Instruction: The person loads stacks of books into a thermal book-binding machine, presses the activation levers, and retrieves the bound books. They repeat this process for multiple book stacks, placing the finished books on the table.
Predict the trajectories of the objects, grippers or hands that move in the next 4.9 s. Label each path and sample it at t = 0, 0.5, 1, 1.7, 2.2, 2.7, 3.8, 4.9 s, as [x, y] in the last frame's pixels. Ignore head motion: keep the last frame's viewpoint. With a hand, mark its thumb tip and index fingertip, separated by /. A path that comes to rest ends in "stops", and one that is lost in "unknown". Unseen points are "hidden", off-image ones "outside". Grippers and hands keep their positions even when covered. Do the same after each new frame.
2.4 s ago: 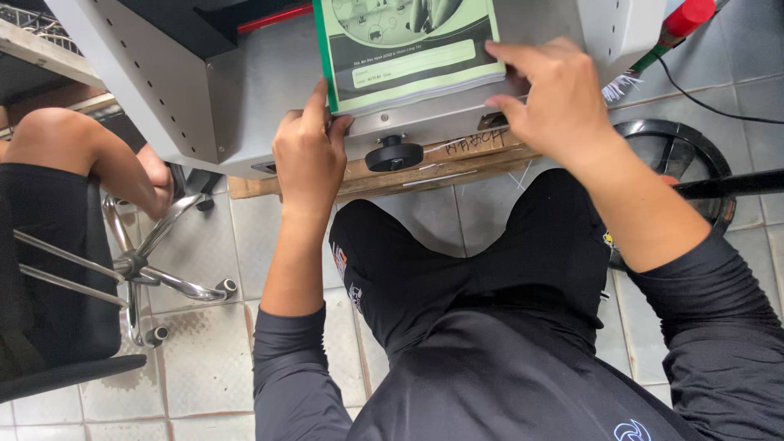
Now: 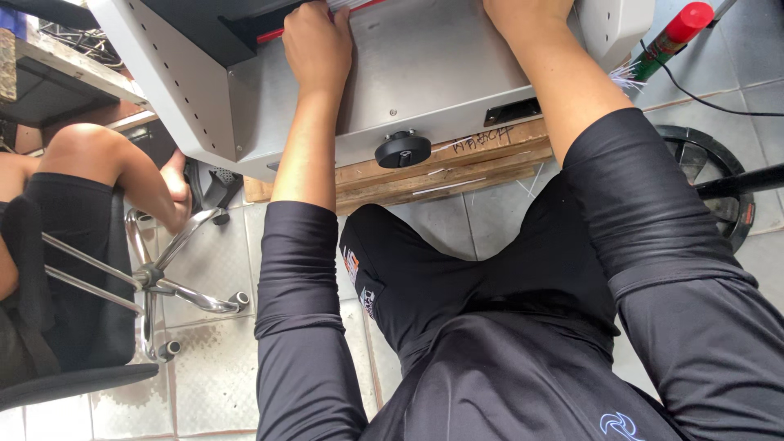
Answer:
green Speaking IELTS book stack: [355, 4] outside outside outside outside outside hidden hidden
left hand: [346, 8]/[328, 20] outside/[327, 23] outside/[330, 20] outside/[335, 16] outside/[336, 15] [292, 98]/[268, 86] outside/[324, 10] [340, 7]/[326, 7]

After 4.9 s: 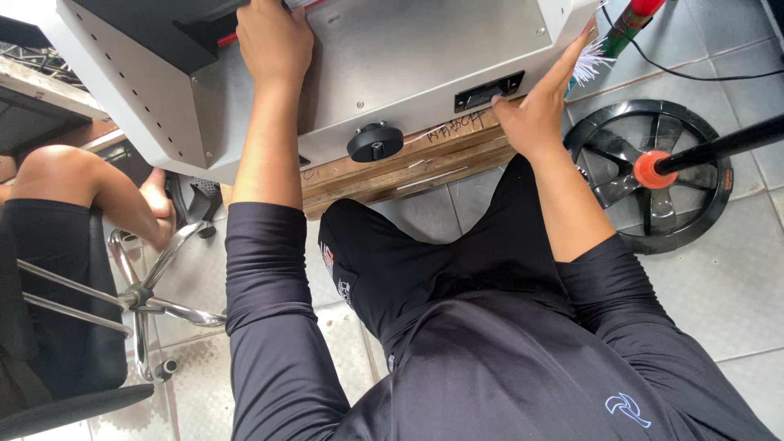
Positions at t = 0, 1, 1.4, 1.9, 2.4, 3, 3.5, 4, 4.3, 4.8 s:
left hand: [298, 10]/[283, 11] [292, 10]/[275, 13] [254, 179]/[182, 191] [291, 156]/[213, 160] [289, 157]/[212, 162] [288, 155]/[210, 165] stops
right hand: [501, 103]/[585, 39] [504, 92]/[583, 32] stops

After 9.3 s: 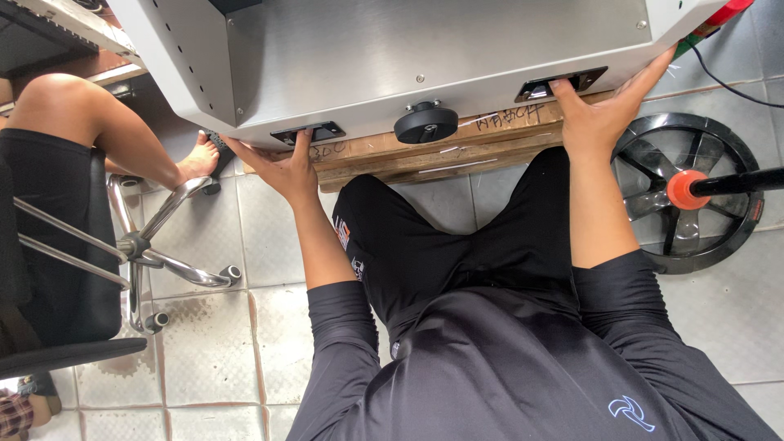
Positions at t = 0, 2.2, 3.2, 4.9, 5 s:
left hand: [309, 129]/[223, 130] [322, 125]/[238, 123] [319, 127]/[235, 125] [239, 181]/[190, 172] [230, 176]/[186, 173]
right hand: [559, 94]/[664, 50] outside [437, 51]/[438, 33] outside outside

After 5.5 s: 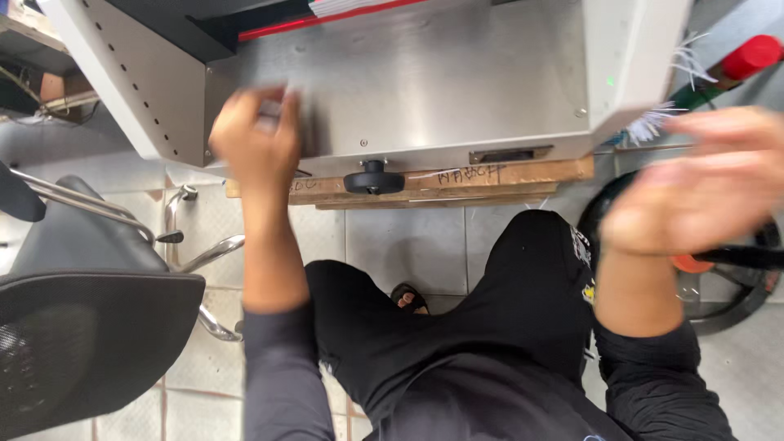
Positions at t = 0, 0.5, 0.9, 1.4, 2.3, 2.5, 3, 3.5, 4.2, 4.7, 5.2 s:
green Speaking IELTS book stack: [349, 5] outside outside outside [374, 92] [373, 97] [397, 110] [397, 104] outside outside outside
left hand: [287, 102]/[273, 93] [338, 1]/[300, 15] [315, 6]/[280, 25] [310, 16]/[291, 3] [321, 174]/[306, 143] [321, 173]/[307, 139] [299, 141]/[337, 150] [361, 201]/[359, 201] outside outside outside
right hand: [670, 163]/[688, 151] [487, 94]/[488, 89] [446, 56]/[465, 4] [437, 31]/outside [451, 183]/[487, 153] [454, 164]/[496, 133] [524, 144]/[530, 128] [496, 183]/[486, 192] outside outside outside

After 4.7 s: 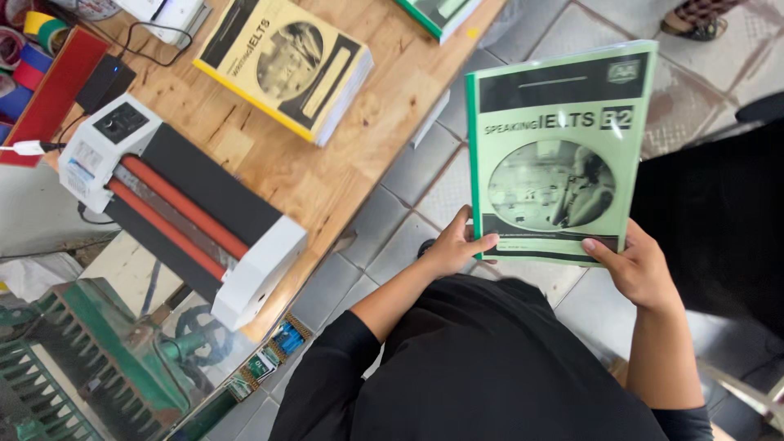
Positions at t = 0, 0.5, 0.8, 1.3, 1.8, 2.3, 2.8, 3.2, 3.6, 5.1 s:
green Speaking IELTS book stack: [555, 159] outside outside outside outside [443, 4] outside outside outside outside
green Writing IELTS book stack: [439, 15] [439, 15] [439, 15] [439, 15] outside outside outside outside outside outside
yellow Writing IELTS book stack: [284, 64] [284, 64] [284, 64] [284, 64] [284, 64] [284, 64] [284, 64] [284, 64] [284, 64] [306, 67]
left hand: [496, 237]/[488, 217] [480, 79]/[461, 77] [448, 41]/[427, 55] outside outside outside outside outside outside [276, 100]/[275, 112]
right hand: [588, 241]/[587, 223] [551, 32]/[539, 21] outside [494, 4]/[482, 7] [523, 26]/[511, 32] [516, 24]/[507, 33] [524, 24]/[515, 31] [534, 30]/[528, 38] [533, 27]/[527, 36] [334, 47]/[336, 31]

